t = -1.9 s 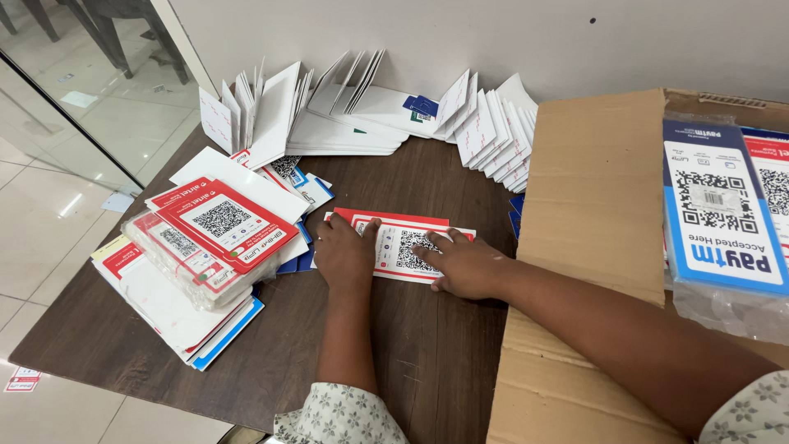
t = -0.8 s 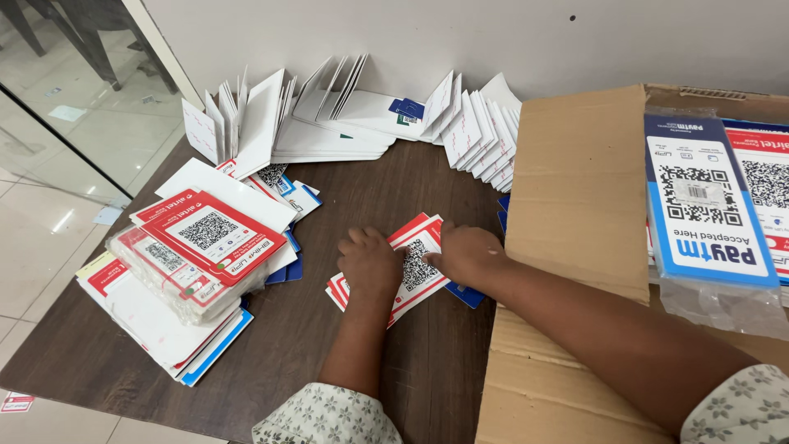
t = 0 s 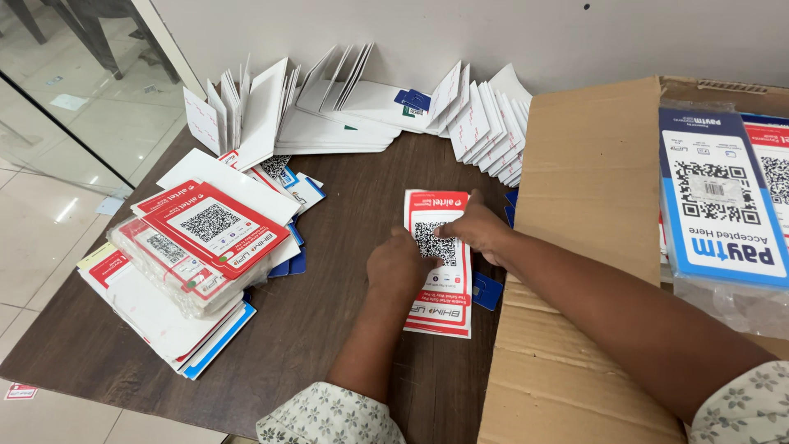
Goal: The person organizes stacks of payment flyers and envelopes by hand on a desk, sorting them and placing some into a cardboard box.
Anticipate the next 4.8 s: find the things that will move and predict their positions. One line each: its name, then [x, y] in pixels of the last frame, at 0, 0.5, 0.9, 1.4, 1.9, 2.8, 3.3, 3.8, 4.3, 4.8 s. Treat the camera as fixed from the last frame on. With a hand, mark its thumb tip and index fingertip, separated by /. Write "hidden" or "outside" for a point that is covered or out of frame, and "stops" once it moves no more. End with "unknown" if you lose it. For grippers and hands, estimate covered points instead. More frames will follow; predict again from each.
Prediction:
stack of red Airtel QR flyers: [438, 250] [429, 212] [370, 198] [351, 190] [320, 188] [404, 189] [414, 191] [419, 182] [597, 90] outside
single red Airtel QR flyer: hidden [440, 293] [440, 293] [443, 285] [434, 268] hidden hidden hidden hidden hidden
left hand: [439, 266]/[403, 246] [425, 223]/[387, 195] [359, 198]/[357, 190] [339, 191]/[341, 176] [310, 189]/[304, 176] [401, 205]/[393, 185] [405, 203]/[402, 192] [409, 203]/[407, 190] [439, 207]/[432, 183] [439, 207]/[436, 185]
right hand: [436, 233]/[468, 201] [439, 190]/[440, 164] [440, 219]/[448, 186] [445, 287]/[458, 227] [427, 250]/[426, 216] [424, 214]/[413, 200] [435, 209]/[438, 189] [439, 201]/[432, 183] [645, 117]/[657, 70] outside

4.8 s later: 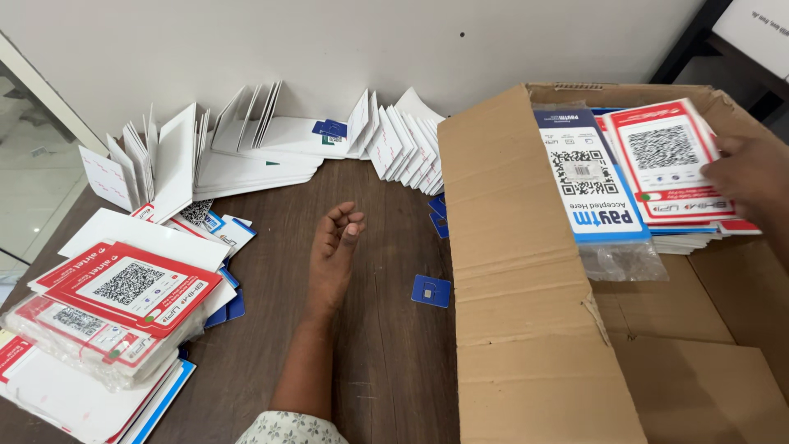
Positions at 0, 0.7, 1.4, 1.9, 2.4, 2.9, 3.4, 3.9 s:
stack of red Airtel QR flyers: [668, 160] [636, 159] hidden hidden hidden hidden hidden hidden
large pile of mixed payment flyers: [99, 339] [99, 339] [99, 339] [114, 334] [141, 345] [263, 346] [321, 331] [332, 337]
bunch of red and white Airtel QR flyers: [128, 285] [128, 285] [96, 295] [109, 291] [137, 303] [271, 300] [348, 266] [348, 252]
left hand: [355, 224]/[351, 205] [322, 224]/[317, 216] [188, 233]/[121, 240] [97, 287]/[11, 304] [120, 302]/[53, 313] [259, 289]/[194, 284] [342, 251]/[289, 246] [334, 239]/[306, 232]
right hand: [705, 165]/[711, 157] [520, 191]/[529, 147] [366, 321]/[357, 276] [369, 322]/[358, 278] [369, 325]/[358, 281] [363, 286]/[359, 258] [358, 285]/[377, 236] [369, 252]/[375, 221]

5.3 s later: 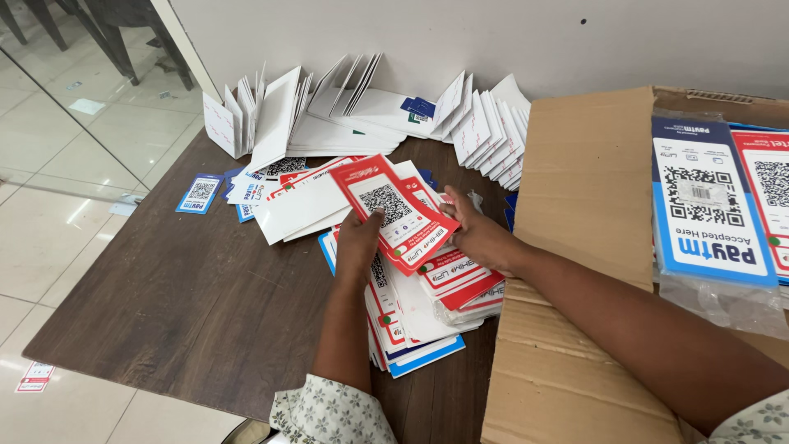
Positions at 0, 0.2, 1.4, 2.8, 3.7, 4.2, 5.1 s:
bunch of white-backed Airtel QR flyers: hidden hidden [452, 166] [434, 189] outside outside outside
bunch of red and white Airtel QR flyers: [390, 210] [388, 205] [354, 189] [390, 233] stops
left hand: [382, 210]/[384, 208] [378, 210]/[377, 212] [341, 195]/[341, 180] [409, 205]/[407, 189] [448, 219]/[452, 203] [459, 220]/[462, 204] [461, 221]/[463, 207]
right hand: [453, 240]/[449, 187] [451, 235]/[444, 188] [484, 175]/[476, 180] [465, 202]/[451, 179] outside outside outside

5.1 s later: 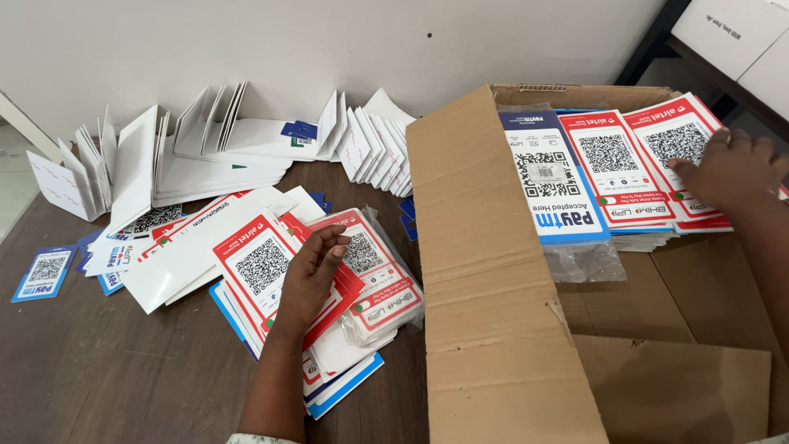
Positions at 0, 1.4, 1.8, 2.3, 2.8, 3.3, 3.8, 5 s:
bunch of white-backed Airtel QR flyers: [682, 158] [663, 159] hidden hidden hidden hidden hidden hidden
bunch of red and white Airtel QR flyers: [265, 270] [265, 270] [269, 279] [300, 270] [323, 260] [322, 238] [310, 220] [634, 166]
left hand: [341, 246]/[343, 230] [328, 241]/[330, 227] [298, 259]/[246, 246] [324, 254]/[289, 232] [294, 237]/[286, 220] [250, 240]/[264, 230] [314, 243]/[264, 205] [370, 262]/[331, 215]
right hand: [675, 165]/[732, 133] [560, 164]/[556, 138] [342, 285]/[342, 248] [342, 281]/[338, 265] [348, 249]/[352, 240] [354, 240]/[343, 230] [353, 224]/[344, 205] [661, 160]/[671, 161]

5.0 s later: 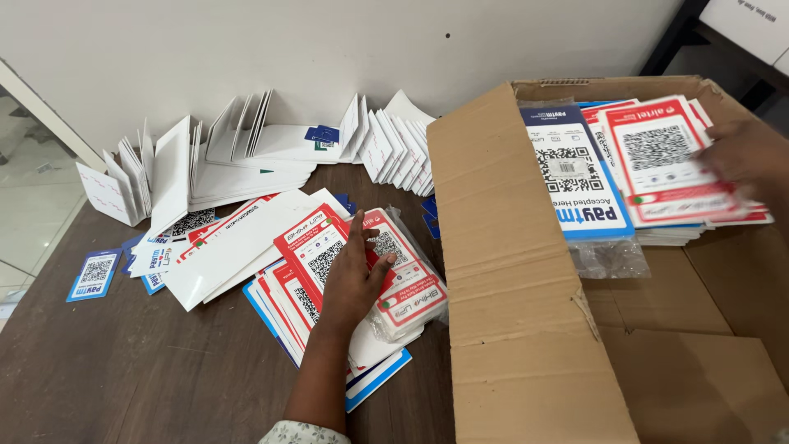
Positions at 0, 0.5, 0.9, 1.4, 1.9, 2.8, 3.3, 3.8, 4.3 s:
bunch of red and white Airtel QR flyers: [662, 158] [639, 164] [621, 166] stops
bunch of solid red BHIM UPI flyers: [330, 261] [330, 261] [326, 264] [333, 262] [336, 225] [346, 197] [359, 176] [372, 164] [360, 175]
long white card: [232, 247] [232, 247] [232, 247] [232, 247] [232, 247] [232, 241] [209, 194] [345, 277] [345, 277]
left hand: [395, 255]/[357, 211] [384, 252]/[347, 210] [315, 254]/[266, 243] [343, 252]/[307, 232] [295, 233]/[273, 221] [240, 265]/[214, 251] [192, 249]/[197, 249] [251, 262]/[204, 254] [255, 268]/[212, 263]
right hand: [692, 151]/[703, 152] [615, 153]/[662, 130] [372, 263]/[373, 220] [363, 267]/[364, 253] [363, 240]/[354, 228] [374, 218]/[364, 201] [380, 205]/[374, 188] [392, 196]/[390, 182] [386, 201]/[381, 186]

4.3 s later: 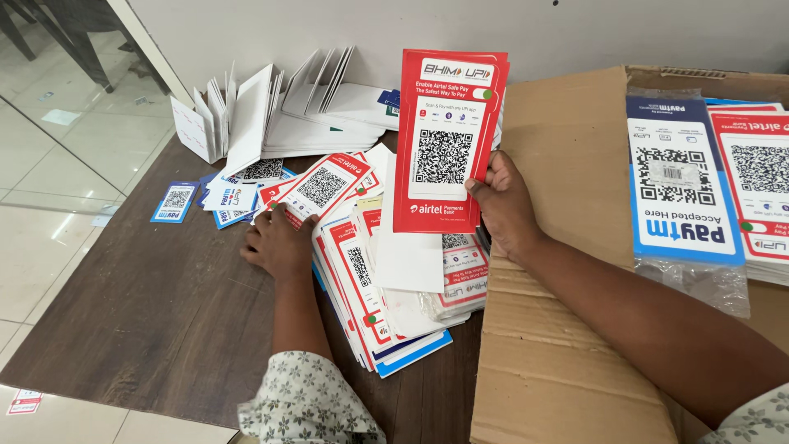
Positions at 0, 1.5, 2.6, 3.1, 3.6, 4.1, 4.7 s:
bunch of solid red BHIM UPI flyers: [446, 144] [450, 157] [417, 181] [468, 121] outside outside outside
left hand: [317, 221]/[279, 208] [392, 208]/[392, 188] [393, 212]/[359, 176] [434, 232]/[403, 183] [456, 241]/[435, 187] [456, 236]/[434, 182] [450, 234]/[425, 180]
right hand: [467, 178]/[465, 161] [458, 184]/[458, 170] [437, 203]/[426, 173] [517, 158]/[506, 137] outside outside outside

